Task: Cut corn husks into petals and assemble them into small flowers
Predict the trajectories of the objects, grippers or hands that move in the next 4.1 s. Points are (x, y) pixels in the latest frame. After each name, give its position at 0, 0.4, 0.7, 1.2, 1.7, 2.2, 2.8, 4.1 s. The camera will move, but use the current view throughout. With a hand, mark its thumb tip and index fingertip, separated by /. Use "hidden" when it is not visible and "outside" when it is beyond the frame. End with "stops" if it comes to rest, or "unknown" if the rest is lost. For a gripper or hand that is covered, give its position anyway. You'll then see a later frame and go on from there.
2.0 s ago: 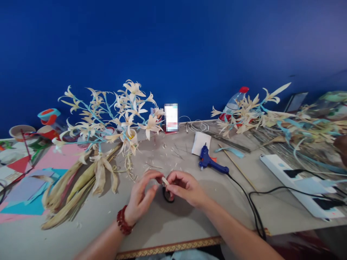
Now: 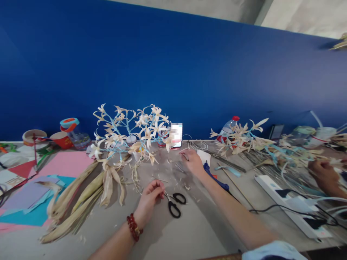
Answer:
left hand: (166, 186)/(163, 188) (168, 191)/(169, 182) (177, 198)/(177, 186) (186, 199)/(188, 199) (180, 204)/(182, 198) (163, 189)/(167, 188) (168, 189)/(170, 188) (173, 194)/(173, 201)
right hand: (181, 155)/(179, 156) (197, 176)/(175, 176) (204, 184)/(175, 175) (210, 210)/(176, 182) (208, 176)/(180, 173) (210, 174)/(184, 173) (182, 204)/(179, 181) (180, 210)/(168, 205)

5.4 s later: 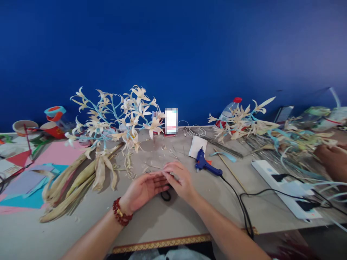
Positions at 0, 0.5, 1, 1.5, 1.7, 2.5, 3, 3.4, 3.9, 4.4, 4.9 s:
left hand: (155, 175)/(166, 173) (160, 181)/(164, 170) (159, 179)/(163, 172) (156, 176)/(160, 169) (156, 175)/(158, 168) (145, 167)/(145, 171) (138, 166)/(139, 167) (149, 171)/(152, 171) (149, 171)/(151, 173) (150, 169)/(150, 170) (161, 177)/(163, 177)
right hand: (167, 172)/(164, 174) (171, 167)/(174, 178) (166, 171)/(165, 175) (167, 170)/(159, 171) (170, 167)/(161, 169) (173, 167)/(159, 169) (176, 163)/(171, 164) (159, 195)/(152, 185) (167, 193)/(154, 177) (188, 170)/(163, 158) (180, 163)/(151, 171)

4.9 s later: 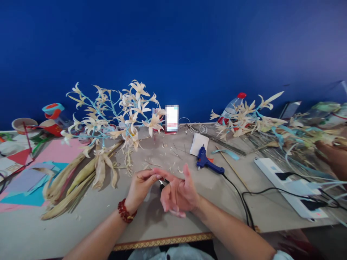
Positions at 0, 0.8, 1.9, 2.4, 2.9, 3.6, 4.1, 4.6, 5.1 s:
left hand: (162, 175)/(163, 175) (157, 168)/(154, 181) (159, 175)/(166, 176) (154, 169)/(166, 171) (154, 169)/(170, 175) (167, 179)/(169, 172) (168, 170)/(170, 174) (166, 169)/(168, 170) (159, 167)/(160, 172)
right hand: (182, 162)/(152, 169) (164, 182)/(160, 172) (168, 174)/(166, 176) (169, 174)/(167, 175) (169, 171)/(168, 174) (174, 165)/(174, 178) (174, 165)/(173, 175) (173, 164)/(169, 170) (173, 165)/(167, 168)

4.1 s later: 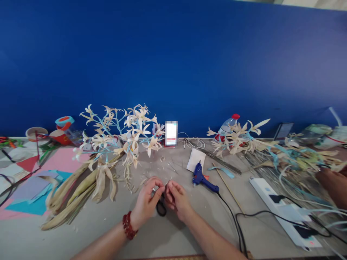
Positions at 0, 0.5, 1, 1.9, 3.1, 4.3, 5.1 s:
thin corn husk scraps: hidden hidden hidden hidden hidden (138, 185) (145, 188)
left hand: (163, 186)/(164, 190) (161, 185)/(163, 186) (155, 183)/(156, 188) (157, 182)/(160, 182) (157, 181)/(159, 184) (85, 224)/(88, 221) (137, 187)/(137, 189)
right hand: (169, 182)/(168, 191) (168, 181)/(164, 186) (168, 181)/(163, 183) (168, 182)/(161, 183) (172, 184)/(161, 182) (168, 183)/(165, 187) (163, 187)/(161, 190)

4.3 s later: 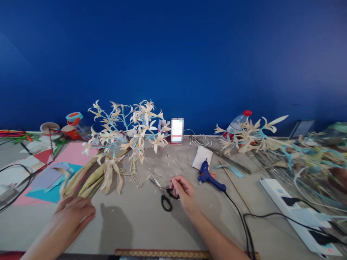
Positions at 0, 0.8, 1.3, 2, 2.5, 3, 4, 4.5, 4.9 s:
pale corn husk strip: (120, 176) (120, 176) (120, 176) (120, 176) (114, 171) (148, 201) (158, 198) stops
thin corn husk scraps: (144, 181) (151, 184) (156, 186) (85, 237) hidden hidden hidden hidden hidden
left hand: (94, 215)/(97, 212) (143, 183)/(143, 185) (150, 191)/(149, 195) (87, 230)/(78, 240) (116, 179)/(114, 185) (149, 208)/(149, 211) (156, 202)/(155, 210) (155, 202)/(156, 202) (156, 198)/(156, 202)
right hand: (173, 180)/(170, 184) (168, 184)/(166, 186) (165, 188)/(163, 188) (164, 188)/(162, 190) (166, 185)/(165, 189) (157, 200)/(155, 200) (160, 205)/(166, 209) (162, 203)/(161, 211) (159, 203)/(162, 207)

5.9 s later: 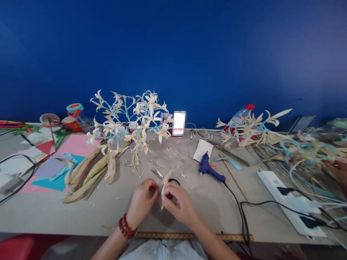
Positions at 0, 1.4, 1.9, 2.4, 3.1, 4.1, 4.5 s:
pale corn husk strip: (163, 189) (165, 188) (172, 172) (164, 169) (168, 170) (176, 173) (174, 172)
thin wooden stick: (237, 182) (237, 182) (237, 182) (237, 182) (240, 179) (166, 174) (168, 173)
left hand: (157, 190)/(159, 192) (168, 179)/(165, 185) (166, 179)/(164, 182) (162, 173)/(161, 175) (164, 175)/(164, 176) stops
right hand: (163, 198)/(165, 202) (169, 177)/(171, 177) (179, 165)/(180, 170) (203, 156)/(201, 155) (237, 171)/(236, 173) (167, 176)/(168, 182) (169, 173)/(168, 179)

